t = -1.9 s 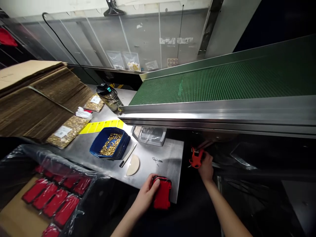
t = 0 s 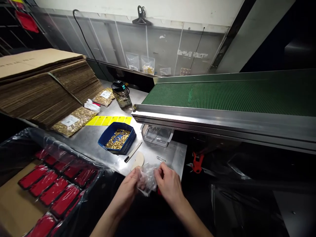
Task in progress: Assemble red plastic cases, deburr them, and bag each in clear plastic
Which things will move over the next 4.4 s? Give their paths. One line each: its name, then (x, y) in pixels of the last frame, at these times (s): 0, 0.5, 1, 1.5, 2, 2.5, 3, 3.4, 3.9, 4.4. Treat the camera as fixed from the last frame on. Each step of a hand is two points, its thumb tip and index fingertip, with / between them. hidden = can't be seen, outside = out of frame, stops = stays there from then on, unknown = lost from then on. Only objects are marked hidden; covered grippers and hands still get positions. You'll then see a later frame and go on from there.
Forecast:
red plastic case with black rim: (159, 190) (159, 190) (159, 190) (183, 179) (176, 183) (176, 180) (174, 187) (181, 183) (186, 179) (181, 201)
small clear plastic bag: (147, 179) (151, 180) (138, 201) (169, 175) (162, 178) (161, 174) (165, 184) (169, 185) (174, 179) (177, 206)
left hand: (141, 169)/(142, 175) (144, 182)/(145, 185) (132, 191)/(130, 199) (164, 173)/(167, 181) (156, 170)/(151, 182) (152, 177)/(154, 180) (162, 181)/(162, 186) (175, 218)/(178, 224) (171, 191)/(172, 195) (172, 236)/(180, 186)
right hand: (158, 170)/(161, 176) (159, 178)/(158, 178) (168, 194)/(172, 200) (184, 186)/(177, 184) (173, 196)/(170, 195) (174, 192)/(173, 193) (174, 206)/(170, 200) (178, 187)/(174, 184) (183, 188)/(179, 187) (177, 195)/(170, 200)

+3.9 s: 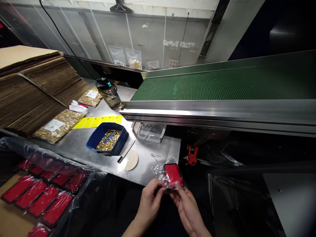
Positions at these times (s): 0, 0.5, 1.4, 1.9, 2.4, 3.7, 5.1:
red plastic case with black rim: (173, 176) (163, 202) outside outside hidden hidden hidden
small clear plastic bag: (168, 175) (171, 202) (155, 220) outside hidden hidden hidden
left hand: (164, 187)/(166, 191) (166, 232)/(173, 181) outside/(154, 210) (3, 236)/outside (40, 179)/(44, 179) (156, 180)/(155, 180) (164, 201)/(171, 193)
right hand: (177, 183)/(173, 181) (169, 191)/(164, 196) (173, 188)/(177, 192) unknown

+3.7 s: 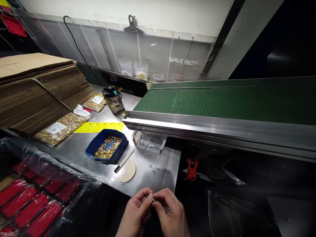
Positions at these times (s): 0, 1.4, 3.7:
left hand: (154, 197)/(153, 196) (161, 223)/(170, 214) (187, 192)/(190, 187)
right hand: (152, 203)/(150, 204) (165, 217)/(161, 224) (189, 185)/(181, 186)

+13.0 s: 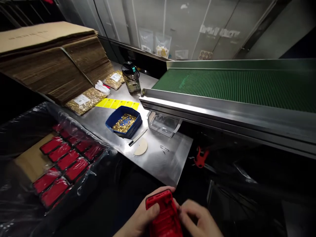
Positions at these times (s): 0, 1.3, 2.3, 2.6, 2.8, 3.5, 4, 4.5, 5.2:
red plastic case with black rim: (164, 215) (178, 223) (177, 221) (177, 223) (178, 223) (176, 222) (175, 221) (174, 227) (175, 227)
small metal nail clipper: (164, 149) (164, 149) (164, 149) (164, 149) (164, 149) (164, 149) (164, 149) (164, 149) (185, 205)
left hand: (158, 207)/(173, 191) (177, 214)/(192, 218) (174, 215)/(185, 216) (174, 218)/(188, 221) (175, 218)/(188, 220) (174, 213)/(187, 215) (167, 209)/(185, 209) (163, 230)/(182, 201) (173, 229)/(188, 218)
right hand: (174, 213)/(174, 223) (185, 186)/(183, 204) (187, 189)/(180, 204) (186, 191)/(175, 201) (190, 189)/(185, 204) (193, 191)/(189, 206) (201, 183)/(198, 200) (165, 152)/(167, 148) (187, 210)/(184, 203)

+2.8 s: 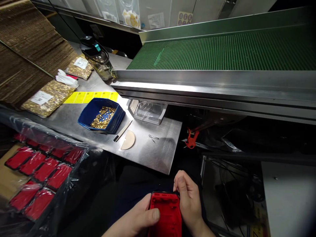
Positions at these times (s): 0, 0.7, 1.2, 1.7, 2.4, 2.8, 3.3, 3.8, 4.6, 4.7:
red plastic case with black rim: (165, 215) (165, 214) (163, 213) (162, 220) (163, 221) (163, 222) (167, 221) (166, 221) (168, 224) (167, 227)
small metal nail clipper: (154, 138) (154, 138) (154, 138) (154, 138) (174, 193) (167, 203) (173, 201) (166, 197) (174, 157) (164, 153)
left hand: (161, 214)/(178, 207) (160, 208)/(177, 202) (152, 206)/(175, 196) (147, 231)/(171, 188) (158, 228)/(177, 205) outside/(175, 216) (174, 231)/(181, 213) (169, 219)/(180, 210) outside/(182, 210) outside/(181, 200)
right hand: (178, 176)/(175, 191) (182, 177)/(180, 191) (190, 167)/(188, 183) (153, 142)/(155, 137) (175, 199)/(173, 192) (171, 212)/(167, 205) (176, 207)/(173, 206) (176, 206)/(168, 193) (173, 158)/(174, 155) (164, 156)/(164, 152)

